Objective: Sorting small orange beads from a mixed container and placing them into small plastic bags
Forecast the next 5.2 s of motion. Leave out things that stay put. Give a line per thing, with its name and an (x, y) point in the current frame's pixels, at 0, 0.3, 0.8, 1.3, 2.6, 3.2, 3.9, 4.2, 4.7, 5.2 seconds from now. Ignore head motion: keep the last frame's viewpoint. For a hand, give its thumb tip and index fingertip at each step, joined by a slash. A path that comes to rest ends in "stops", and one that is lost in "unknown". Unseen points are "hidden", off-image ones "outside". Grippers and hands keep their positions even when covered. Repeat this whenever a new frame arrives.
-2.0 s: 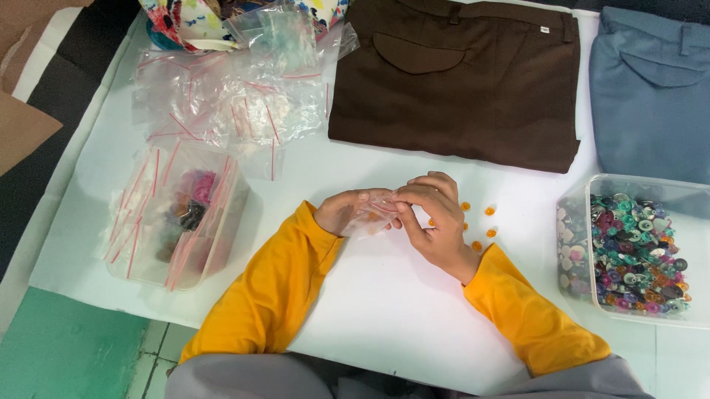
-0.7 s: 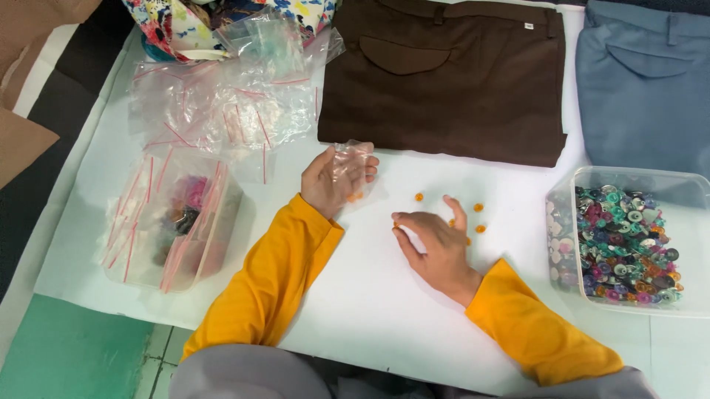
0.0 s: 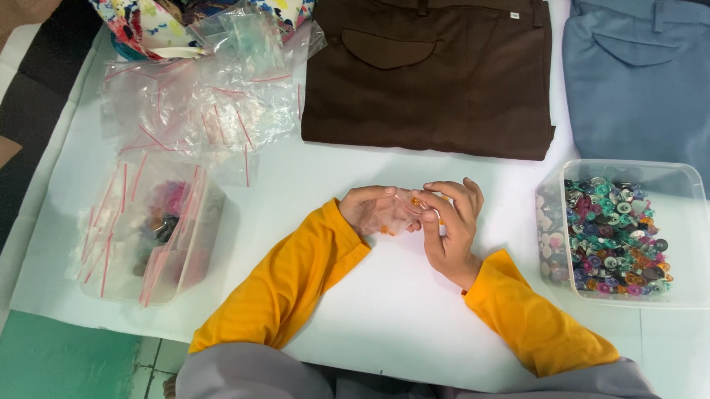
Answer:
small clear zip bag: (393, 214) (325, 162) (328, 158) (294, 148) (396, 216) (400, 216) (406, 205) (414, 199) (399, 180) (388, 164)
small orange bead: (406, 196) (406, 196) hidden hidden (422, 188) hidden hidden hidden hidden hidden
left hand: (389, 188)/(419, 205) (293, 140)/(350, 136) (285, 134)/(341, 117) (239, 121)/(294, 97) (388, 190)/(420, 193) (390, 184)/(425, 195) (398, 173)/(434, 187) (410, 166)/(441, 182) (376, 147)/(416, 157) (367, 138)/(398, 132)
right hand: (428, 211)/(415, 194) (430, 204)/(424, 183) (397, 228)/(385, 201) (396, 218)/(385, 211) (417, 193)/(409, 180) (436, 184)/(425, 171) (431, 182)/(436, 161) (433, 178)/(433, 174) (451, 193)/(444, 159) (440, 228)/(422, 218)

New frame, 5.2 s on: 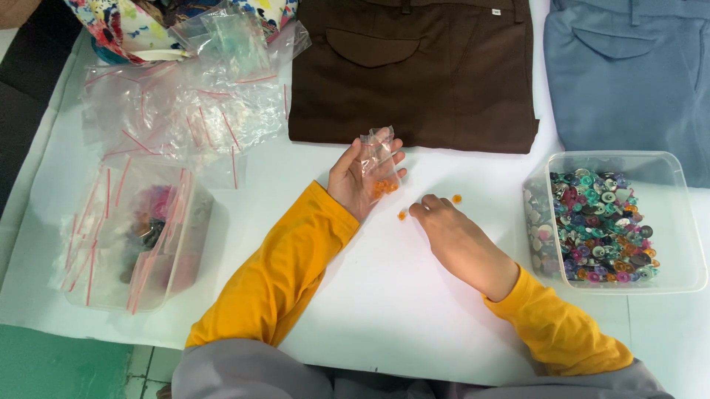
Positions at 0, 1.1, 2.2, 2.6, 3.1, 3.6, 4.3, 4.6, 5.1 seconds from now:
small clear zip bag: (378, 165) (385, 179) (359, 156) (395, 197) (398, 209) (399, 212) (387, 188) (387, 188) (402, 217)
small orange bead: (402, 215) (402, 215) (421, 189) (429, 179) (427, 190) (425, 201) hidden hidden hidden
small orange bead: (457, 198) (457, 198) (457, 198) (457, 198) hidden hidden hidden (434, 217) (429, 200)
small orange bead: (460, 221) (460, 221) (460, 221) (460, 221) (460, 221) (460, 221) (440, 222) (433, 223) (432, 212)
left hand: (357, 139)/(388, 132) (369, 151)/(404, 153) (335, 129)/(371, 126) (383, 171)/(419, 174) (394, 185)/(424, 192) (396, 193)/(425, 195) (365, 151)/(403, 162) (367, 150)/(403, 164) (401, 187)/(429, 203)
right hand: (433, 228)/(415, 218) (433, 182)/(434, 168) (396, 217)/(394, 217) (427, 183)/(425, 173) (417, 195)/(410, 195) (427, 206)/(418, 198) (453, 236)/(443, 224) (434, 223)/(433, 225) (430, 208)/(422, 203)

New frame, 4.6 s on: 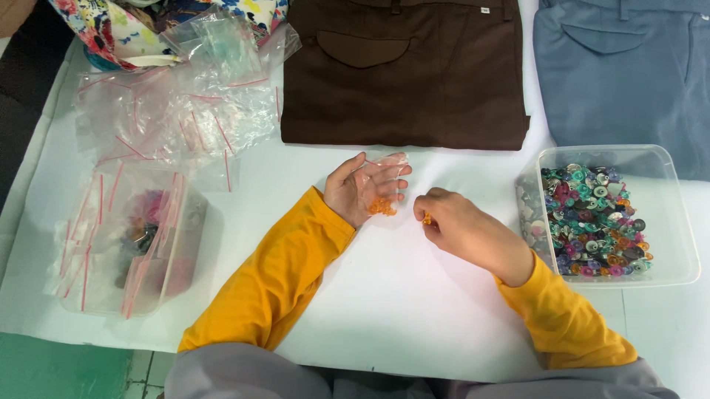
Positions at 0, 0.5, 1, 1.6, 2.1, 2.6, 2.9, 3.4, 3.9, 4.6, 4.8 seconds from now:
small clear zip bag: (379, 187) (395, 216) (396, 217) (399, 217) (397, 216) (397, 213) (356, 168) (326, 145) (345, 158) (382, 201) (386, 205)
small orange bead: (427, 216) (419, 199) (411, 198) (356, 188) (356, 188) (356, 188) (356, 188) (356, 188) (378, 184) (409, 178) (402, 189)
small orange bead: (426, 222) (424, 211) (421, 197) (426, 193) (418, 193) (421, 207) (422, 214) hidden hidden hidden hidden
left hand: (358, 150)/(394, 164) (394, 187)/(422, 202) (393, 188)/(418, 198) (395, 189)/(426, 197) (388, 180)/(427, 194) (394, 189)/(422, 192) (329, 132)/(373, 135) (293, 118)/(335, 113) (321, 122)/(361, 128) (375, 165)/(412, 182) (383, 178)/(410, 186)
right hand: (428, 222)/(426, 223) (420, 207)/(412, 202) (428, 204)/(410, 194) (431, 202)/(416, 189) (429, 193)/(414, 182) (437, 199)/(414, 179) (434, 197)/(416, 166) (370, 199)/(361, 179) (376, 190)/(370, 179) (418, 172)/(403, 162) (413, 183)/(393, 165)

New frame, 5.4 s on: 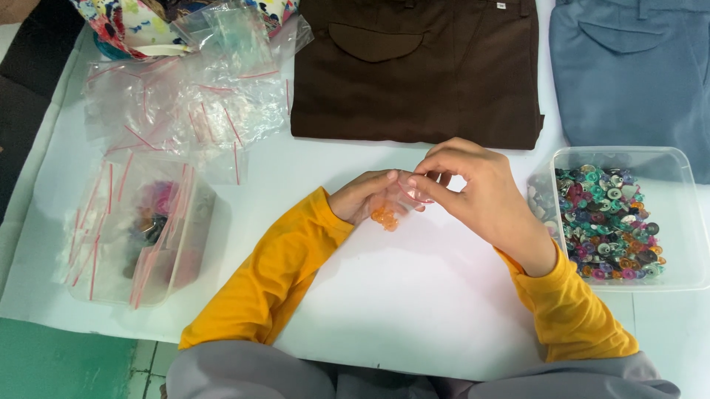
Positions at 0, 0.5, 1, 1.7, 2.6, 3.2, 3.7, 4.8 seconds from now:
small clear zip bag: (397, 201) (390, 184) (396, 150) (402, 150) (397, 151) (400, 155) (409, 160) (414, 160)
left hand: (392, 172)/(421, 180) (377, 155)/(407, 156) (393, 163)/(389, 161) (404, 183)/(401, 167) (399, 178)/(401, 164) (403, 182)/(404, 167) (411, 193)/(405, 170) (412, 198)/(411, 176)
right hand: (411, 179)/(417, 177) (407, 174)/(409, 168) (382, 190)/(388, 182) (411, 174)/(409, 172) (414, 168)/(411, 160) (409, 179)/(409, 170) (409, 179)/(411, 169) (416, 182)/(413, 165)

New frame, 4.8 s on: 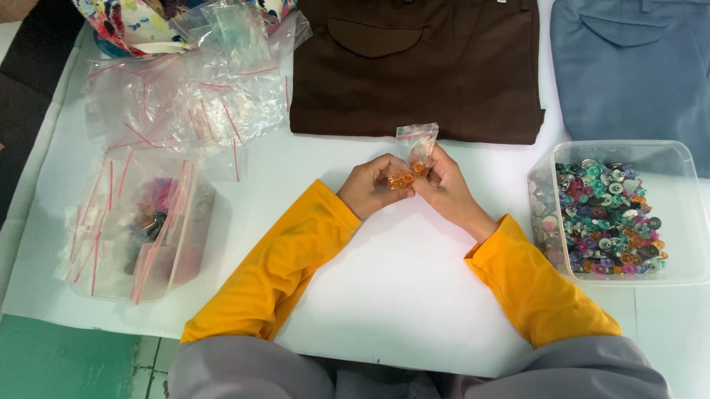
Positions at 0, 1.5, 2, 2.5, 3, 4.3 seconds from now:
small clear zip bag: (413, 156) (404, 149) (403, 159) (407, 159) (405, 170) (397, 193)
left hand: (411, 194)/(409, 172) (396, 163)/(394, 165) (401, 176)/(398, 169) (402, 178)/(399, 169) (400, 181)/(403, 165) (399, 166)/(396, 170)
right hand: (415, 178)/(411, 161) (405, 171)/(409, 160) (405, 172)/(403, 166) (403, 174)/(404, 165) (421, 156)/(427, 161) (404, 169)/(407, 169)

